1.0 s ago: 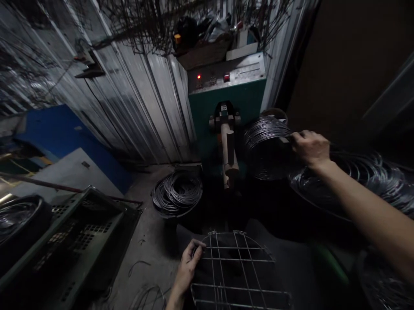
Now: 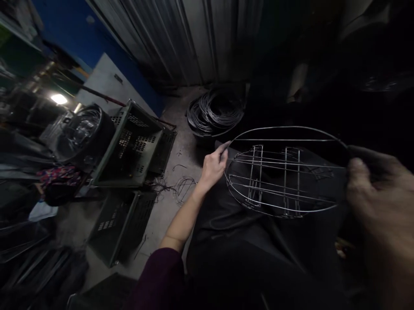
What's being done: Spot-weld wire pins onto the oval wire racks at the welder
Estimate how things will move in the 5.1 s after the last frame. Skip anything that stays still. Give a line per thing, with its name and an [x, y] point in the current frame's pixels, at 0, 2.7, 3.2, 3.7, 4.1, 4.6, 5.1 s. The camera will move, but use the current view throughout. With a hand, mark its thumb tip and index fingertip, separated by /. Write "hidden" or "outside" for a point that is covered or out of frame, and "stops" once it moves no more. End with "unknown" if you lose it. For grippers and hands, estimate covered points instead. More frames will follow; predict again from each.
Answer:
oval wire rack: [275, 183] [275, 183] [275, 183] [277, 181] [281, 177] [281, 174] [282, 179]
oval wire ring with crossbars: [288, 168] [277, 179] [277, 179] [281, 180] [285, 175] [284, 173] [286, 178]
plain oval wire ring: hidden [228, 98] [218, 112] [275, 180] [285, 177] [285, 174] hidden
left hand: [227, 150]/[231, 142] [212, 87]/[210, 85] [191, 126]/[193, 127] [248, 148]/[252, 148] [245, 149]/[247, 147] [235, 164]/[237, 155] [233, 165]/[236, 157]

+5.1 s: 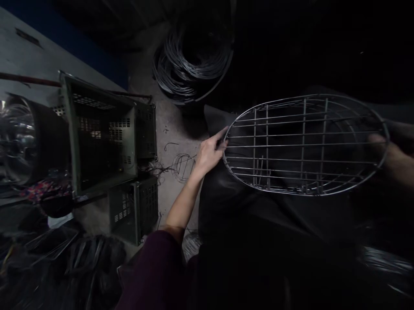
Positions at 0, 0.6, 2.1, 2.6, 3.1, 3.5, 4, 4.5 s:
oval wire rack: [298, 148] [296, 147] [298, 146] [296, 149] [296, 145] [294, 146] [290, 144] [262, 142]
oval wire ring with crossbars: [304, 146] [300, 144] [306, 142] [301, 146] [301, 142] [300, 143] [294, 141] [266, 141]
left hand: [227, 141]/[230, 129] [228, 134]/[225, 125] [228, 136]/[228, 126] [227, 137]/[228, 129] [225, 140]/[222, 130] [227, 138]/[226, 127] [224, 136]/[224, 128] [232, 122]/[226, 99]
right hand: [355, 131]/[360, 124] [368, 140]/[372, 123] unknown

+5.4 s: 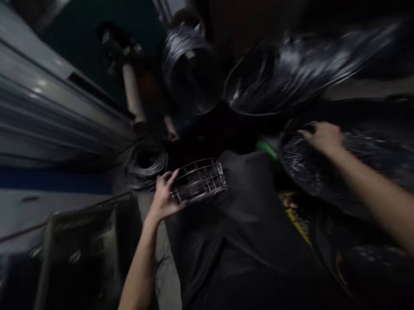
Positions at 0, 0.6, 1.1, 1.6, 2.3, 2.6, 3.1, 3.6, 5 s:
oval wire rack: [197, 182] [203, 184] [202, 186] [198, 187] [194, 187] [193, 188] [191, 189] [191, 190] [177, 159]
short wire pin: hidden hidden [197, 191] [194, 195] [186, 195] [185, 195] [187, 196] [184, 194] hidden
left hand: [187, 199]/[179, 169] [199, 207]/[185, 172] [195, 210]/[179, 177] [193, 209]/[183, 187] [187, 209]/[185, 195] [186, 211]/[180, 195] [186, 189]/[177, 169] [184, 183]/[180, 178] [166, 150]/[159, 149]

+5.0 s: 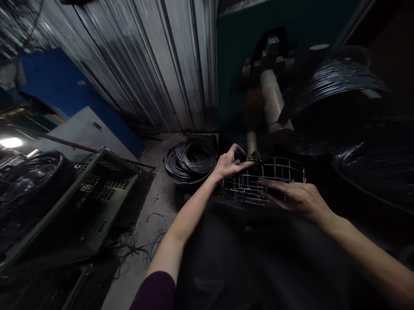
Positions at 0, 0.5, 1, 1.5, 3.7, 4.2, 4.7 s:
oval wire rack: [264, 181] [263, 180] [262, 181] [262, 175] [253, 183] [261, 184] [265, 180]
short wire pin: hidden hidden hidden hidden [263, 200] [251, 183] [256, 176]
left hand: [254, 164]/[242, 156] [255, 160]/[242, 153] [256, 160]/[243, 154] [253, 153]/[241, 148] [234, 197]/[227, 163] [245, 199]/[247, 169] [250, 194]/[251, 163]
right hand: [266, 189]/[259, 181] [265, 184]/[259, 176] [264, 185]/[258, 176] [269, 177]/[278, 177] [268, 206]/[267, 202] [266, 196]/[253, 188] [269, 190]/[257, 183]

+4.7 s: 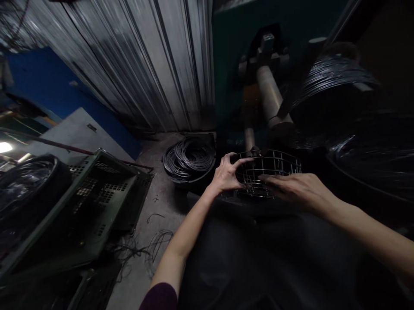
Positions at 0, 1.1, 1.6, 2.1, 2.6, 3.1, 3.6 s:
oval wire rack: [265, 174] [261, 169] [258, 161] [259, 154] [253, 176] [256, 191] [262, 193]
short wire pin: hidden hidden hidden hidden hidden outside [320, 241]
left hand: [251, 188]/[251, 158] [248, 171]/[246, 145] [242, 168]/[231, 136] [240, 170]/[220, 140] [234, 188]/[217, 154] [243, 203]/[234, 170] [250, 209]/[247, 175]
right hand: [269, 183]/[258, 177] [269, 161]/[271, 161] unknown

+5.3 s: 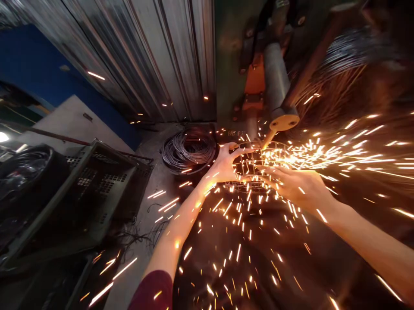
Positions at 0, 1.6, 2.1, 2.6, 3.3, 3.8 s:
oval wire rack: [262, 168] [258, 165] [257, 156] [254, 156] [253, 174] [253, 173]
right hand: [267, 176]/[264, 169] [270, 158]/[281, 160] [295, 150]/[297, 153] unknown

